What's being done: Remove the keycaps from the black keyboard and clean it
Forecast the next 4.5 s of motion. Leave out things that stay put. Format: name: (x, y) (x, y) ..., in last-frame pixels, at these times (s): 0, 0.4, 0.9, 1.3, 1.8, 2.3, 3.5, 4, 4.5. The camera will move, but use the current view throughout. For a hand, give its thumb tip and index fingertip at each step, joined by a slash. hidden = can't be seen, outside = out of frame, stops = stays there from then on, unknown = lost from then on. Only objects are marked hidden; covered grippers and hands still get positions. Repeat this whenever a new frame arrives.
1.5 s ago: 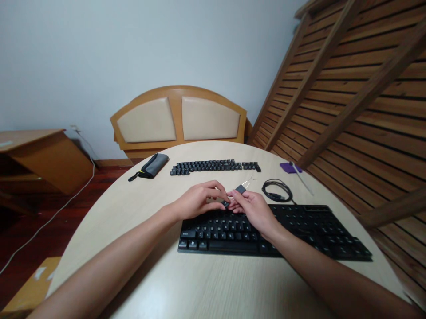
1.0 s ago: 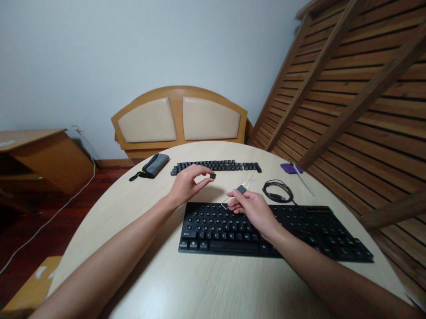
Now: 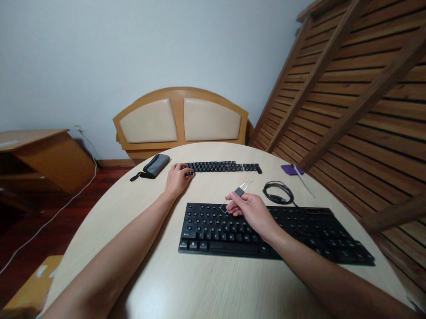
wire keycap puller with dark handle: (239, 192) (238, 192) (238, 192) (236, 195) (234, 206) (232, 209) (227, 219) (228, 213) (234, 201)
left hand: (192, 175)/(193, 172) (192, 175)/(193, 172) (192, 174)/(193, 172) (195, 175)/(196, 170) (218, 220)/(225, 212) (216, 238)/(223, 216) (208, 253)/(217, 219) (211, 253)/(216, 220) (224, 226)/(217, 214)
right hand: (228, 191)/(224, 200) (228, 192)/(224, 201) (228, 192)/(224, 201) (225, 196)/(222, 205) (225, 212)/(223, 217) (224, 213)/(225, 223) (218, 224)/(216, 227) (220, 218)/(225, 230) (223, 203)/(222, 210)

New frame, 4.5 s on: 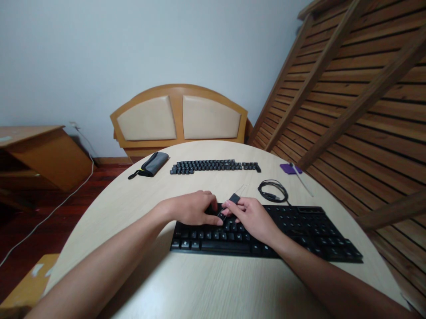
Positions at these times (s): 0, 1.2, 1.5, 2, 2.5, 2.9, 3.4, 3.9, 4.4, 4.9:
wire keycap puller with dark handle: (234, 199) (243, 189) (243, 189) (243, 189) (242, 190) (242, 190) (241, 191) (241, 191) (239, 196) (234, 207)
black keycap: (222, 215) (226, 202) (227, 204) (231, 202) (198, 171) stops
left hand: (223, 224)/(216, 213) (226, 206)/(231, 203) (228, 207)/(231, 208) (229, 205)/(235, 206) (199, 173)/(201, 171) (195, 174)/(197, 171) (195, 174)/(196, 171) (194, 173)/(196, 170) (207, 180)/(209, 178) (217, 228)/(228, 215)
right hand: (222, 201)/(221, 209) (232, 191)/(228, 199) (232, 190)/(225, 197) (232, 189)/(230, 200) (231, 189)/(226, 197) (231, 189)/(225, 197) (230, 190)/(225, 198) (230, 190)/(226, 199) (226, 201)/(226, 211) (226, 212)/(224, 218)

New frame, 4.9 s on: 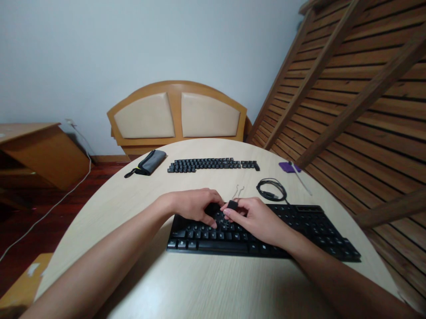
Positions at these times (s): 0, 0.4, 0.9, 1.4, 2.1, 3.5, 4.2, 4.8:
wire keycap puller with dark handle: (232, 206) (231, 208) (230, 211) (230, 211) (228, 217) (244, 188) stops
left hand: (215, 227)/(226, 214) (211, 240)/(225, 217) (210, 239)/(224, 216) (211, 239)/(224, 216) (211, 240)/(224, 215) (230, 209)/(225, 206) (229, 205)/(233, 201) (231, 207)/(233, 204)
right hand: (223, 211)/(222, 217) (223, 214)/(227, 225) (221, 215)/(227, 226) (221, 215)/(226, 226) (220, 221)/(223, 230) (232, 188)/(228, 196) (232, 187)/(230, 195) (233, 189)/(233, 196)

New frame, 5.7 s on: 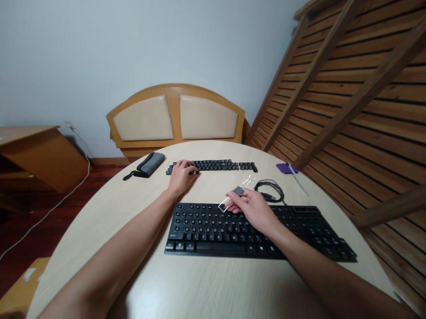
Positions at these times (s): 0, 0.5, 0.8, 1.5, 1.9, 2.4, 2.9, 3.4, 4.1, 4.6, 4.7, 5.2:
wire keycap puller with dark handle: (238, 191) (238, 191) (238, 192) (239, 196) (237, 200) (231, 205) (228, 206) (228, 206) (224, 214) (226, 209) (226, 209) (240, 191)
black wired keyboard: (256, 231) (256, 231) (256, 231) (256, 231) (256, 231) (248, 230) stops
left hand: (197, 174)/(199, 171) (195, 174)/(197, 171) (194, 173)/(197, 171) (218, 207)/(221, 202) (220, 226)/(226, 208) (208, 224)/(217, 206) (208, 225)/(216, 206) (208, 226)/(215, 204) (208, 226)/(215, 205) (209, 226)/(215, 205) (208, 226)/(216, 206) (225, 217)/(222, 205)
right hand: (226, 192)/(227, 202) (225, 193)/(226, 202) (225, 193)/(227, 202) (229, 201)/(231, 209) (226, 205)/(229, 212) (221, 210)/(222, 217) (220, 211)/(221, 220) (218, 210)/(220, 220) (216, 217)/(224, 229) (218, 214)/(221, 225) (219, 213)/(220, 224) (228, 192)/(226, 200)

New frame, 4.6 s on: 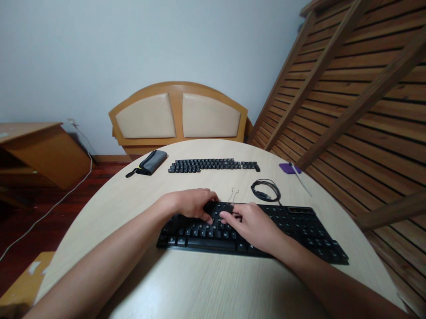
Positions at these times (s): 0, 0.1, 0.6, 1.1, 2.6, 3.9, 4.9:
wire keycap puller with dark handle: (228, 208) (229, 208) (243, 190) (245, 188) (243, 189) (241, 191) (219, 199)
black keycap: hidden hidden (227, 208) (228, 202) (208, 169) (203, 170) (203, 170)
left hand: (211, 224)/(218, 204) (210, 224)/(218, 204) (228, 216)/(224, 204) (228, 205)/(227, 198) (209, 171)/(210, 169) (200, 172)/(203, 169) (222, 198)/(217, 200)
right hand: (221, 213)/(223, 224) (222, 211)/(223, 223) (231, 191)/(229, 199) (233, 187)/(227, 198) (231, 188)/(227, 197) (228, 190)/(226, 202) (236, 256)/(218, 211)

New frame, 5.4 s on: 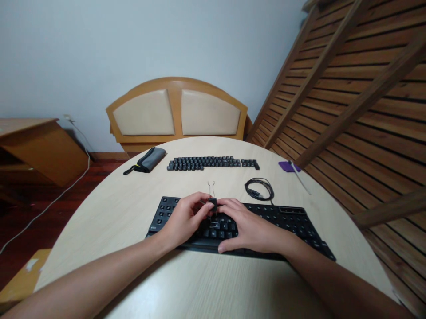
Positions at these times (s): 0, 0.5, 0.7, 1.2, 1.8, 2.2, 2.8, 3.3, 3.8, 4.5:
wire keycap puller with dark handle: (213, 203) (216, 217) (219, 220) (214, 206) (208, 199) (204, 200) stops
black keycap: hidden hidden hidden hidden (216, 219) (217, 212) (219, 212) (220, 212) (221, 210) (222, 206)
left hand: (214, 205)/(215, 204) (218, 220)/(219, 222) (219, 224)/(220, 227) (216, 211)/(211, 218) (215, 205)/(208, 209) (214, 204)/(210, 206) (214, 206)/(206, 210) (216, 206)/(208, 208) (215, 207)/(208, 211) (214, 206)/(203, 210)
right hand: (220, 255)/(212, 215) (218, 237)/(214, 222) (220, 231)/(217, 224) (219, 231)/(218, 224) (218, 225)/(217, 219) (219, 217)/(218, 208) (220, 216)/(220, 207) (220, 219)/(221, 207) (221, 215)/(221, 201) (223, 207)/(223, 198)

